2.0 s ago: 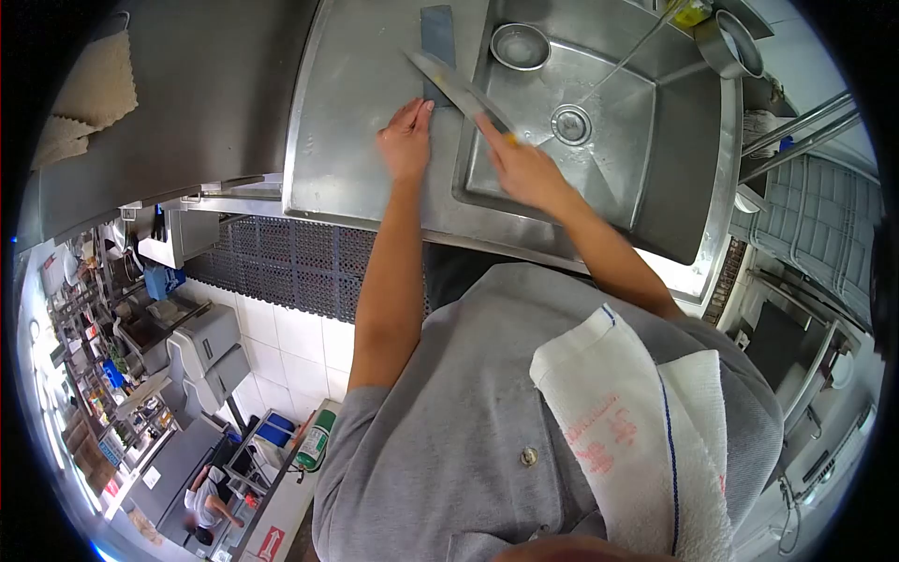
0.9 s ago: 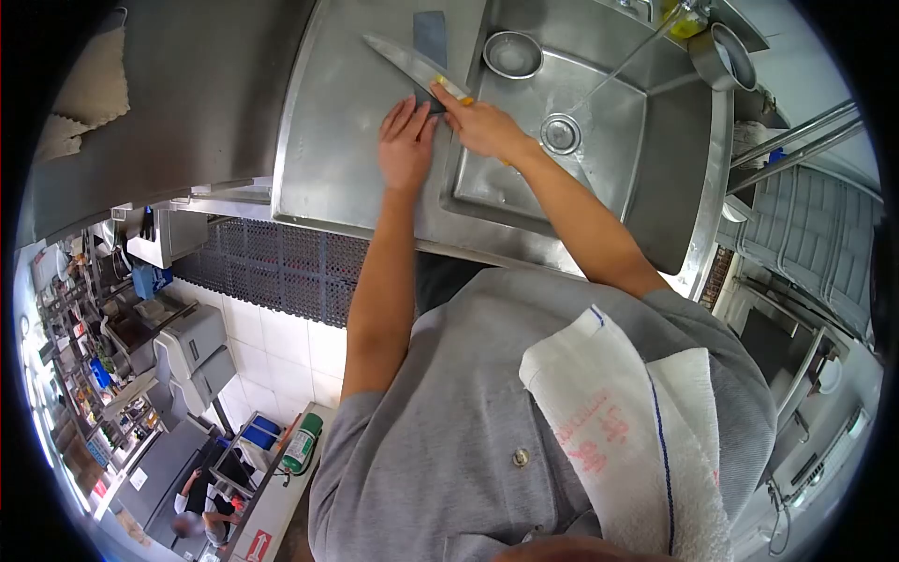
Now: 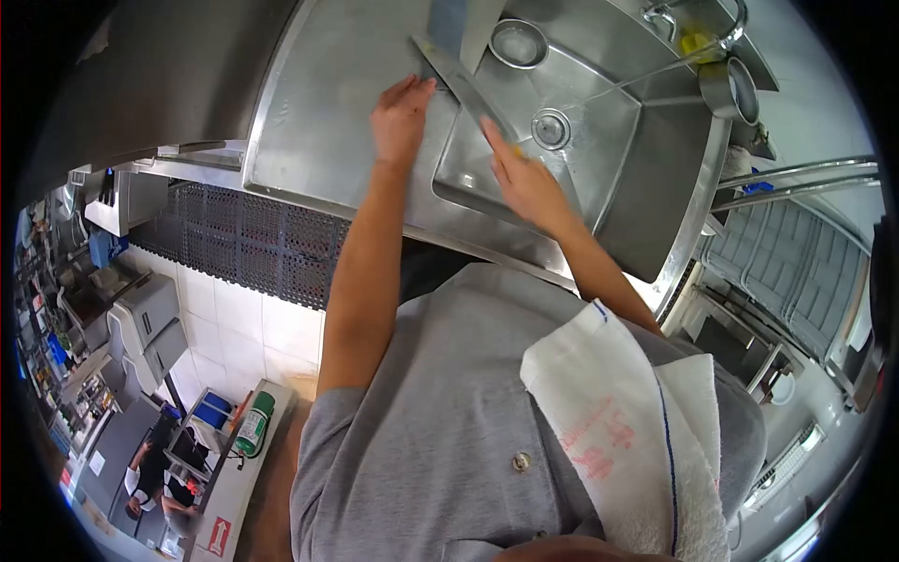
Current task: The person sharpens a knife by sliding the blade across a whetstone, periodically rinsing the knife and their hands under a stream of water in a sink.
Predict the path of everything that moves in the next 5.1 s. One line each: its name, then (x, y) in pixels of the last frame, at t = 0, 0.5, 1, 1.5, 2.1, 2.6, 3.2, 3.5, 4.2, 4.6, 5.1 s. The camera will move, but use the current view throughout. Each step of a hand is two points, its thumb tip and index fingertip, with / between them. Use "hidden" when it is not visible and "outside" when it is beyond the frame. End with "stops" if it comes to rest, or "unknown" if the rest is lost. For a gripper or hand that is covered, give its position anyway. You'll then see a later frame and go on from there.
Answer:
chef's knife with orange handle: (479, 107) (453, 78) (448, 81) (441, 69) (439, 84) (438, 86) (439, 82) (456, 94) (496, 127) (501, 140) (469, 105)
left hand: (428, 90)/(432, 82) (430, 88)/(431, 82) (424, 88)/(425, 83) (426, 91)/(425, 89) (412, 92)/(396, 79) (404, 100)/(393, 87) stops
right hand: (491, 159)/(486, 118) (465, 132)/(459, 91) (459, 127)/(453, 87) (454, 115)/(448, 77) (440, 122)/(436, 83) (443, 121)/(436, 83) (444, 119)/(435, 82) (460, 133)/(453, 94) (507, 200)/(504, 157) (507, 200)/(506, 156) (482, 167)/(480, 126)

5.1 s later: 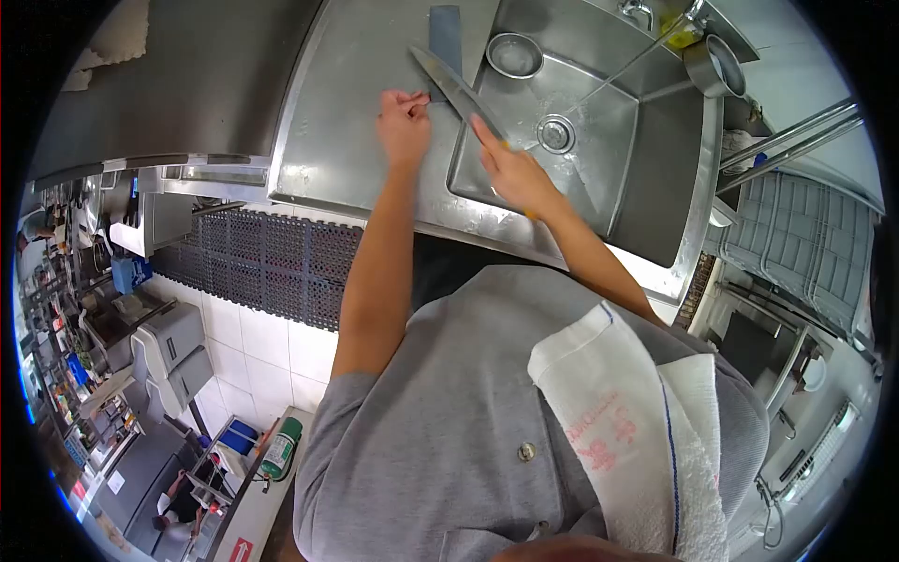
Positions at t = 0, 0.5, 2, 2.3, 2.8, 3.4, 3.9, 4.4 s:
chef's knife with orange handle: (472, 107) (459, 92) (478, 94) (491, 128) (474, 109) (486, 137) (460, 96) (450, 74)
right hand: (490, 163)/(484, 125) (478, 150)/(469, 111) (493, 152)/(487, 110) (504, 185)/(501, 143) (490, 171)/(487, 129) (494, 186)/(488, 145) (473, 143)/(466, 108) (457, 112)/(450, 80)

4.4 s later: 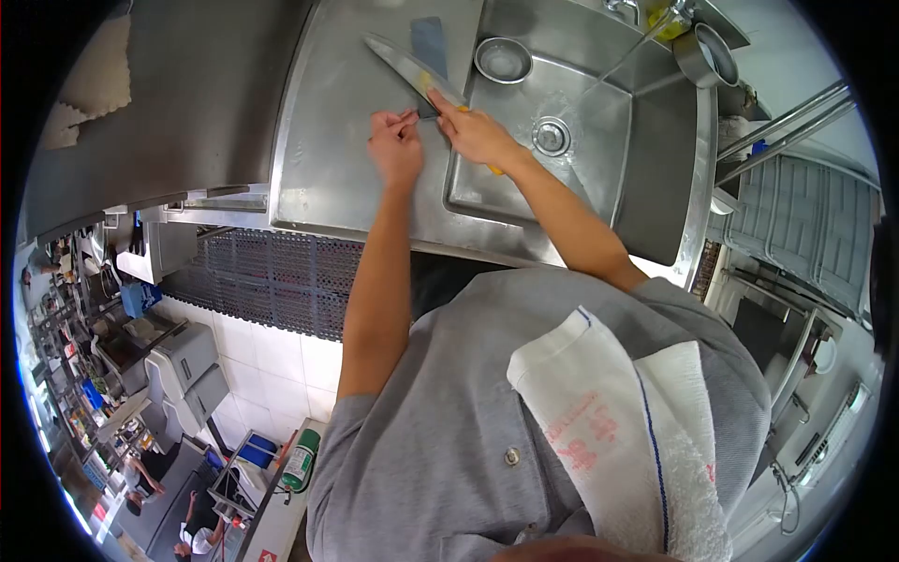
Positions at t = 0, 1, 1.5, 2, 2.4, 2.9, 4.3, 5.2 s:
chef's knife with orange handle: (437, 90) (443, 65) (467, 85) (453, 51) (465, 70) (469, 77) (582, 98) (537, 85)
left hand: (405, 123)/(399, 118) (403, 125)/(395, 120) (424, 103)/(415, 97) (420, 110)/(414, 102) (423, 107)/(417, 103) (423, 107)/(417, 103) (598, 51)/(559, 44) (449, 89)/(413, 79)
right hand: (447, 129)/(437, 96) (466, 98)/(458, 79) (479, 98)/(487, 106) (467, 71)/(481, 84) (479, 81)/(496, 95) (484, 87)/(501, 103) (587, 131)/(583, 146) (544, 94)/(543, 109)

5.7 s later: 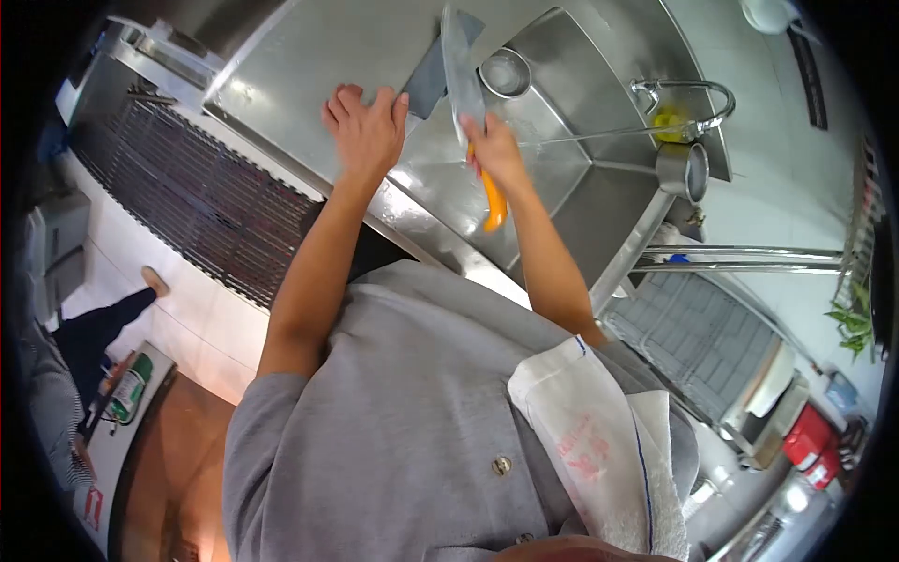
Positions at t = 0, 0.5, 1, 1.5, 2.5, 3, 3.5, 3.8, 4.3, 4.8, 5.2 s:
chef's knife with orange handle: (468, 108) (478, 106) (478, 125) (475, 135) (473, 161) (472, 149) (472, 141) (471, 56) (472, 73) (471, 92) (473, 43)
right hand: (461, 122)/(468, 131) (473, 121)/(483, 139) (475, 135)/(483, 150) (474, 144)/(483, 158) (468, 165)/(476, 178) (466, 154)/(475, 173) (465, 141)/(477, 161) (464, 79)/(474, 102) (466, 88)/(476, 111) (463, 100)/(474, 121) (467, 62)/(472, 87)

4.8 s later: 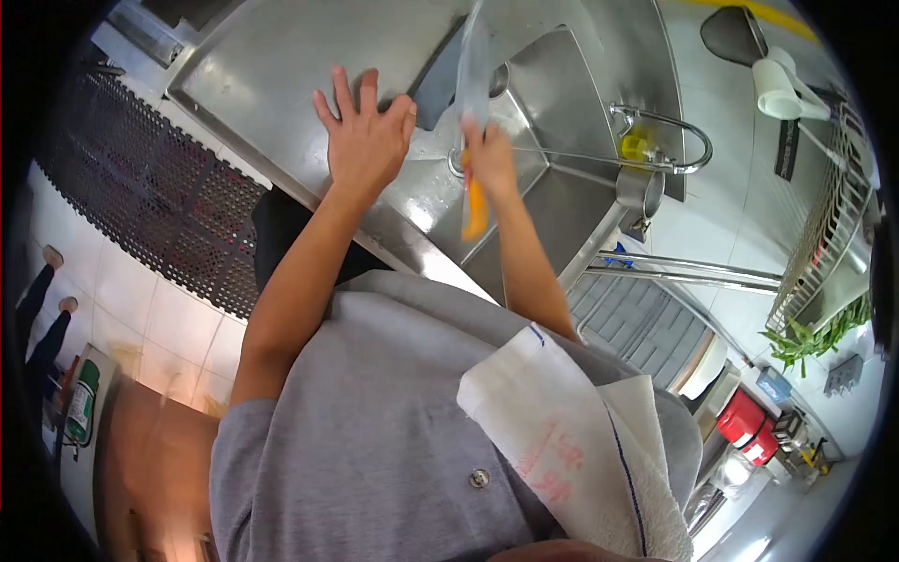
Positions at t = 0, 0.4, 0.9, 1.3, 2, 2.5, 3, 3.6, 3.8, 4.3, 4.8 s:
chef's knife with orange handle: (473, 107) (486, 56) (489, 56) (492, 51) (473, 168) (527, 53) (592, 197) (597, 223) (597, 225) stops
left hand: (412, 109)/(399, 105) (412, 114)/(401, 107) (412, 111)/(401, 107) (412, 110)/(401, 105) (411, 109)/(398, 105) (418, 111)/(402, 103) (631, 157)/(607, 132) (651, 202)/(617, 166) (649, 201)/(616, 168) (651, 189)/(620, 157) (658, 159)/(631, 146)
right hand: (466, 116)/(470, 136) (476, 76)/(473, 101) (477, 72)/(473, 99) (484, 70)/(481, 96) (472, 169)/(476, 193) (527, 56)/(504, 77) (584, 210)/(559, 232) (584, 230)/(558, 260) (582, 237)/(558, 263) (573, 233)/(551, 260) (569, 240)/(549, 261)

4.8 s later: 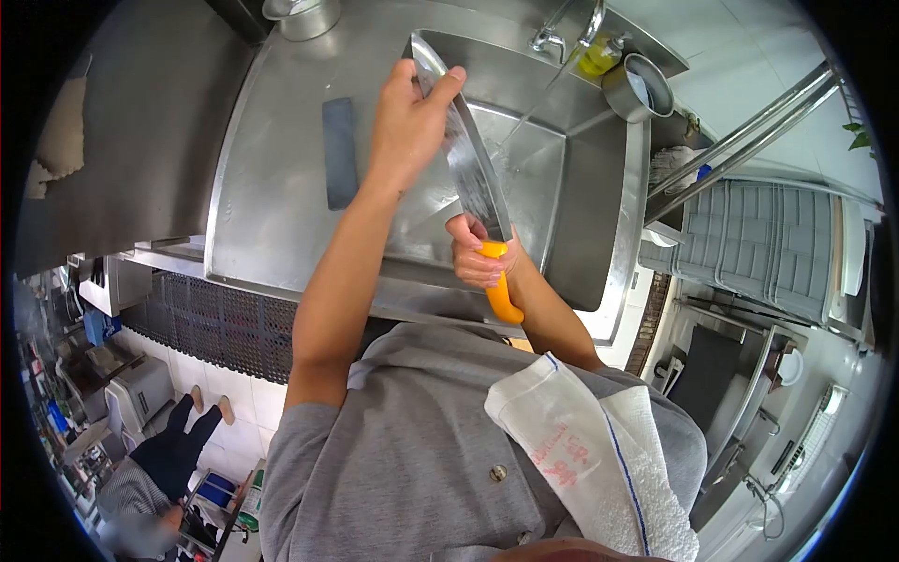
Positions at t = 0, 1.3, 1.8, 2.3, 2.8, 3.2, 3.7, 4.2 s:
chef's knife with orange handle: (478, 187) (531, 148) (510, 150) (391, 180) (396, 197) (417, 233) (393, 202) (382, 215)
left hand: (463, 69)/(441, 88) (525, 98)/(508, 100) (496, 98)/(474, 96) (359, 171)/(333, 144) (380, 208)/(362, 172) (395, 232)/(372, 191) (383, 215)/(355, 176) (358, 213)/(334, 179)
right hand: (486, 214)/(485, 247) (544, 191)/(536, 151) (532, 202)/(512, 160) (419, 214)/(396, 181) (431, 246)/(414, 206) (443, 272)/(428, 236) (426, 258)/(411, 218) (404, 250)/(389, 213)

